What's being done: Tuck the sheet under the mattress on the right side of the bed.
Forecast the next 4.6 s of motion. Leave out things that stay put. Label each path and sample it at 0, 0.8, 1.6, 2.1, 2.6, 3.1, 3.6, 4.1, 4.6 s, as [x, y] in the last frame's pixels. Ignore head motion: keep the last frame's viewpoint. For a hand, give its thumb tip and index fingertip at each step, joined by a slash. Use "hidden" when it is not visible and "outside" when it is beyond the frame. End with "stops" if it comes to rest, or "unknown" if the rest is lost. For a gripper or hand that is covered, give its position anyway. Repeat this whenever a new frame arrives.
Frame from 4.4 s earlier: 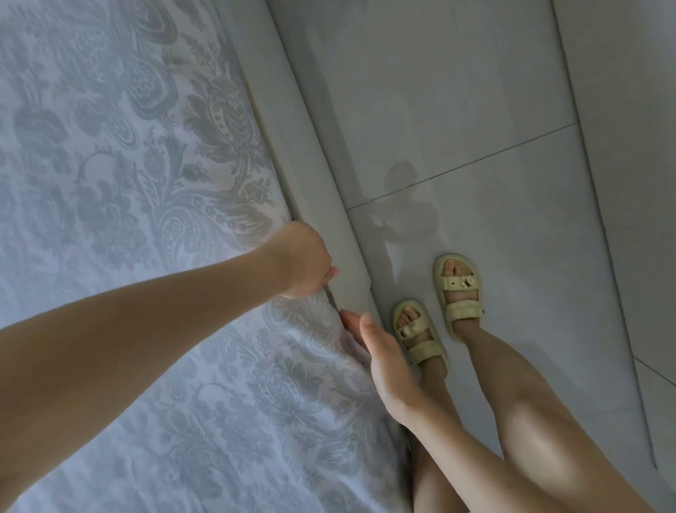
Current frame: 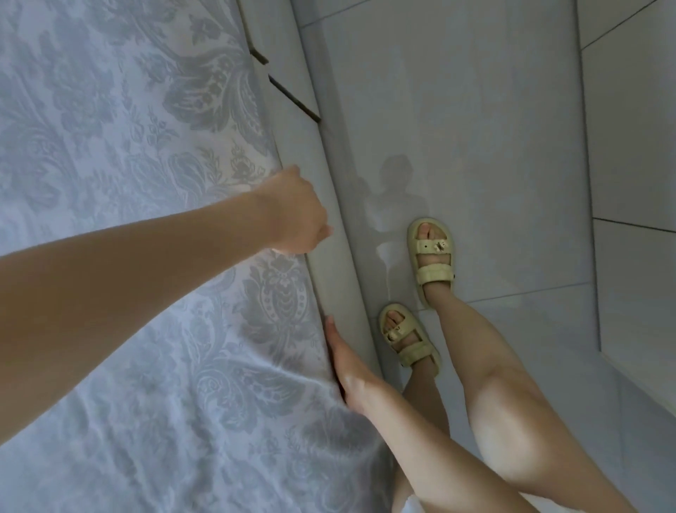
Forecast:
grey floral bed sheet: [158, 275] [167, 289] [199, 374] [205, 436] [212, 391] [217, 437] [241, 442] [239, 429] [241, 444]
left hand: [336, 221]/[300, 221] [344, 338]/[322, 335] [390, 429]/[358, 425] [374, 421]/[342, 441] [392, 462]/[350, 473] outside outside/[386, 508] outside outside
right hand: [329, 313]/[289, 338] [356, 403]/[321, 414] [404, 466]/[375, 482] [365, 455]/[331, 471] outside outside outside outside outside

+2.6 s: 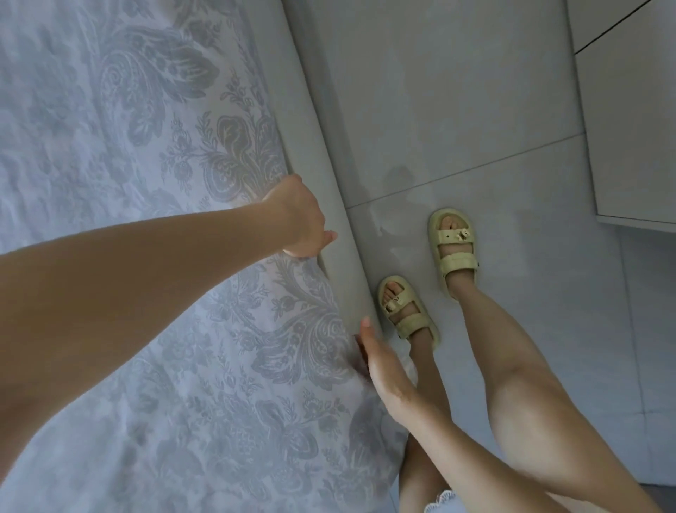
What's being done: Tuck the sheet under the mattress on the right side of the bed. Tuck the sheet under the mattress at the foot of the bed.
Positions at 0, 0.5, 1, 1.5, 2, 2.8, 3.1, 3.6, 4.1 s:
grey floral bed sheet: [158, 222] [165, 274] [194, 287] [193, 276] [195, 291] [137, 312] [137, 312] [174, 348] [171, 357]
left hand: [342, 232]/[292, 236] [371, 314]/[336, 311] [374, 326]/[347, 318] [388, 335]/[342, 329] [383, 353]/[348, 346] [237, 500]/[251, 501] outside [393, 489]/[400, 440] [366, 494]/[371, 449]
right hand: [359, 316]/[330, 345] [382, 351]/[364, 356] [380, 373]/[360, 364] [358, 354]/[322, 368] [382, 400]/[354, 423] [245, 429]/[271, 419] outside/[282, 503] outside [364, 496]/[353, 467]

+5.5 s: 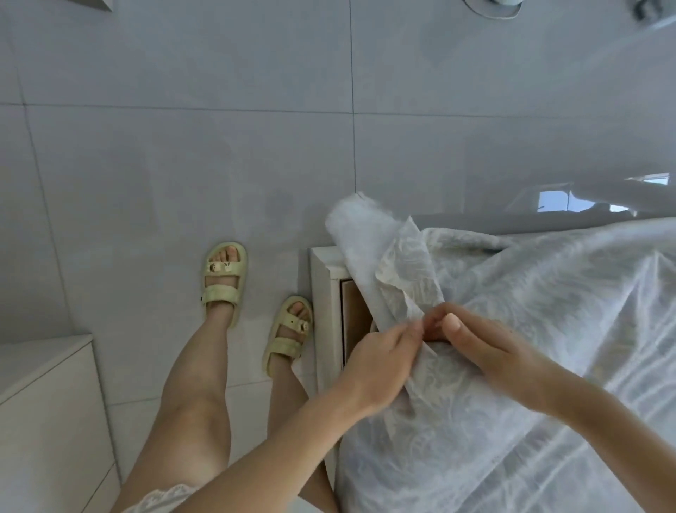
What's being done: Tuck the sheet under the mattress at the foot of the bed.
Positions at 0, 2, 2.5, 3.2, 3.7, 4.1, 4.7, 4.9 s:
grey floral bed sheet: [518, 338] [574, 449] [550, 429] [498, 388] [495, 384] [489, 399] [488, 389] [485, 391]
beige mattress liner: hidden [442, 352] [419, 320] [400, 301] [400, 301] [400, 301] [400, 301] hidden
left hand: [420, 315]/[439, 333] [517, 385]/[530, 427] [379, 285]/[376, 294] [386, 259]/[398, 280] [382, 255]/[396, 313] [352, 312]/[385, 342] [348, 245]/[366, 291] [402, 283]/[391, 303]
right hand: [445, 319]/[417, 346] outside/[607, 484] [531, 345]/[521, 425] [397, 256]/[416, 319] [391, 263]/[397, 308] [429, 268]/[425, 321] [375, 264]/[399, 319] [377, 254]/[397, 314]

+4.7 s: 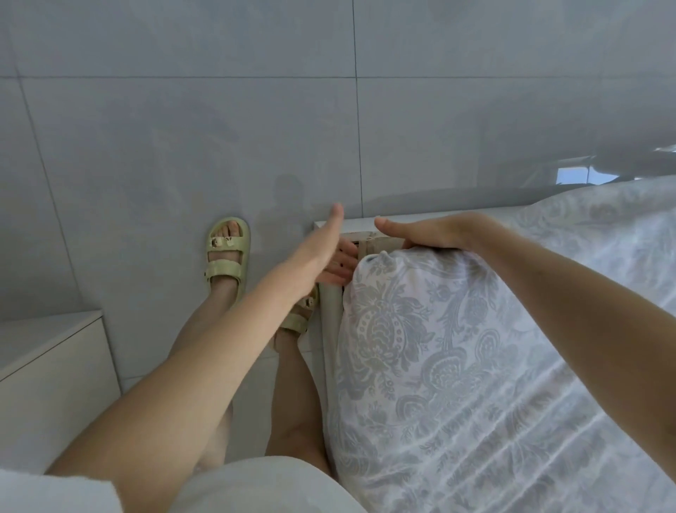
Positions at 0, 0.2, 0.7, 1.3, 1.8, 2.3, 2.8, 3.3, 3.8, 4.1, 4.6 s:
grey floral bed sheet: [496, 360] [491, 360] [520, 353] [503, 382] [443, 425] [452, 447] [442, 441] [440, 469] [438, 496] outside outside
left hand: [343, 201]/[365, 253] [400, 235]/[390, 263] [363, 221]/[369, 244] [316, 338]/[341, 357] [317, 378]/[339, 389] [334, 368]/[362, 383] [329, 505]/outside [341, 503]/[364, 502] [304, 511]/outside outside outside
right hand: [372, 221]/[400, 281] [375, 210]/[398, 276] [382, 239]/[378, 245] [365, 297]/[371, 264] [360, 295]/[370, 257] [336, 377]/[346, 361] [312, 494]/[332, 468] [316, 504]/[346, 471] [311, 504]/[352, 481] outside outside

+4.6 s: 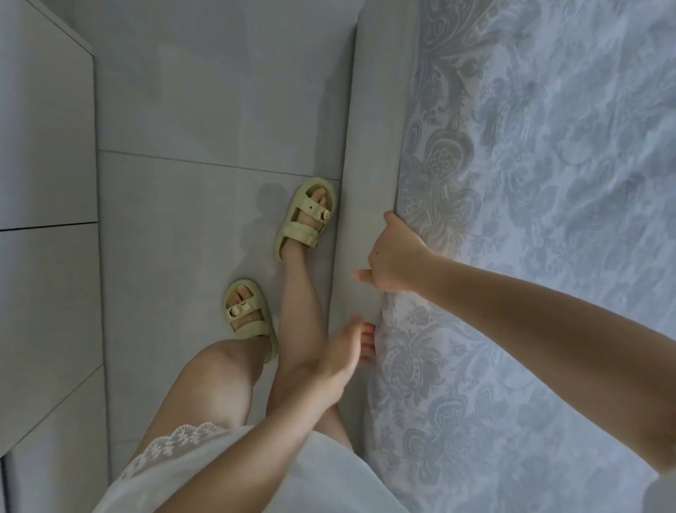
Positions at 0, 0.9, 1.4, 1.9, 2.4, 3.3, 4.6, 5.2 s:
grey floral bed sheet: [528, 254] [535, 235] [535, 235] [535, 235] [535, 235] [535, 235] outside outside
left hand: [356, 317]/[382, 333] [327, 213]/[348, 238] outside unknown
right hand: [353, 272]/[390, 267] [385, 256]/[382, 241] outside outside outside outside outside outside

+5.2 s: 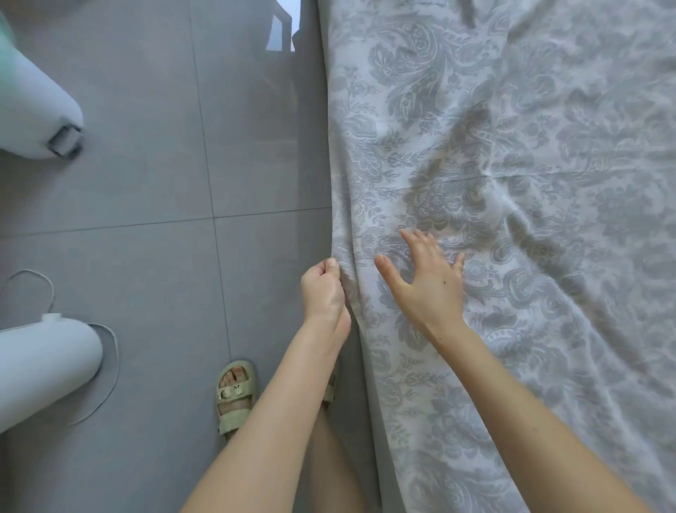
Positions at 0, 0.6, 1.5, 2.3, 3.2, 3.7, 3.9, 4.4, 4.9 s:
grey floral bed sheet: [507, 243] [511, 247] [501, 227] [526, 212] [510, 179] stops
left hand: [334, 260]/[346, 265] [366, 241]/[393, 250] [343, 210]/[345, 218] [424, 202]/[395, 206] [241, 203]/[214, 207] [261, 128]/[246, 141] [247, 59]/[237, 79] outside outside
right hand: [376, 254]/[400, 225] [405, 246]/[407, 229] [384, 221]/[386, 237] [469, 173]/[496, 195] [440, 171]/[441, 197] [424, 96]/[444, 87] [408, 46]/[432, 38] outside outside

